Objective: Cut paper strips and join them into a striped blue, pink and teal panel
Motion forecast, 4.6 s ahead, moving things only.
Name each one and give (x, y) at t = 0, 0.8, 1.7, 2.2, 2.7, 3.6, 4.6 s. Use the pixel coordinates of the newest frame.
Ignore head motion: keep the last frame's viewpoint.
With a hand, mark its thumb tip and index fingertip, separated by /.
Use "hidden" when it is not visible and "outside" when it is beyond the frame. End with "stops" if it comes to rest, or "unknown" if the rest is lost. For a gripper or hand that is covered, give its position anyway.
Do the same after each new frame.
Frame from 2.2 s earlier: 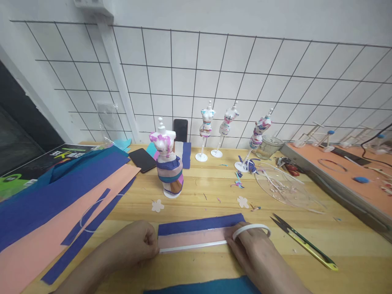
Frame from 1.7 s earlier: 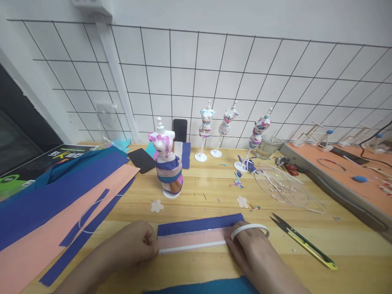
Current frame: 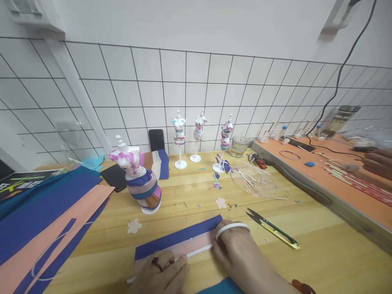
white tape roll: (233, 230) (239, 223) (243, 234) (247, 232) (247, 231) (248, 231) (255, 229)
white tape backing strip: (195, 252) (196, 251) (211, 246) (212, 246) (212, 247) (219, 243) (221, 243)
left hand: (183, 282)/(189, 268) (183, 289)/(188, 277) (204, 251)/(212, 238) (204, 251)/(210, 238) (202, 252)/(213, 234) unknown
right hand: (220, 240)/(220, 249) (227, 237)/(221, 241) (226, 239)/(224, 247) (226, 235)/(223, 241) (228, 234)/(225, 239) (228, 231)/(228, 242) (236, 232)/(238, 244)

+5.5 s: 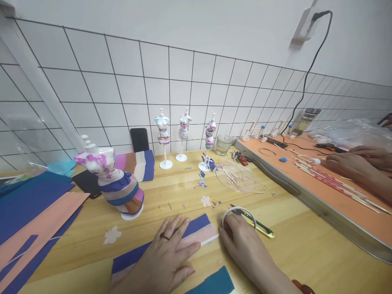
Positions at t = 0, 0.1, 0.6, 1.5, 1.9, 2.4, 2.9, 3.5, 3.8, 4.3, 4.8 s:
white tape roll: (239, 217) (238, 217) (238, 219) (239, 228) stops
white tape backing strip: (207, 241) (207, 241) (179, 258) (179, 258) (179, 258) (183, 257) (181, 260) (195, 252) (178, 255) (230, 227) (255, 219)
left hand: (189, 269)/(198, 248) (188, 269)/(197, 248) (168, 250)/(176, 242) (103, 245)/(109, 249) (99, 247)/(107, 250) (102, 248)/(110, 252) (100, 252)/(112, 253) (101, 249)/(106, 260) (102, 248)/(110, 254) (102, 245)/(110, 254) (108, 244)/(116, 245)
right hand: (223, 227)/(225, 234) (224, 226)/(226, 234) (222, 238)/(212, 238) (184, 289)/(157, 269) outside/(101, 288) outside/(95, 271) outside/(103, 257) (146, 278)/(136, 244) (186, 256)/(178, 225) (257, 221)/(253, 199) (299, 214)/(289, 192)

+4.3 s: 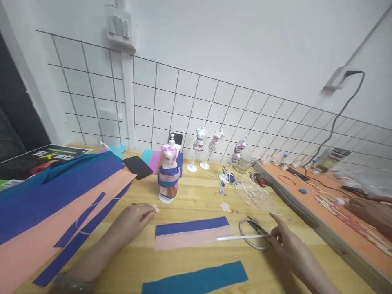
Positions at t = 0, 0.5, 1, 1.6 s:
white tape backing strip: (243, 237) (267, 237) stops
right hand: (272, 234)/(270, 215) (314, 240)/(306, 218) (306, 245)/(299, 234) (275, 252)/(268, 239)

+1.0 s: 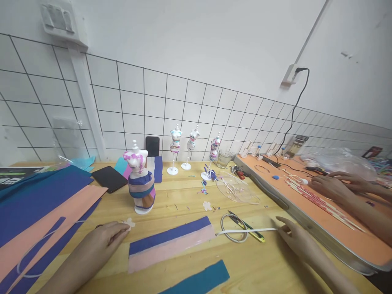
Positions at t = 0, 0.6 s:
right hand: (280, 228)/(274, 219) (252, 244)/(247, 231)

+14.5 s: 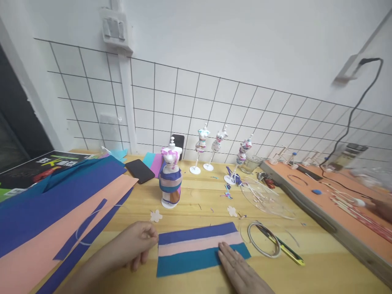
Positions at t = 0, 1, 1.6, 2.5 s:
blue and pink paper panel: (199, 238) (202, 237) (203, 239) (202, 249)
left hand: (162, 237)/(155, 243) (173, 230)/(165, 241) (170, 254)/(169, 255) (150, 259)/(161, 261)
right hand: (225, 290)/(218, 255) (228, 280)/(220, 252) (232, 277)/(223, 254) (233, 274)/(224, 258)

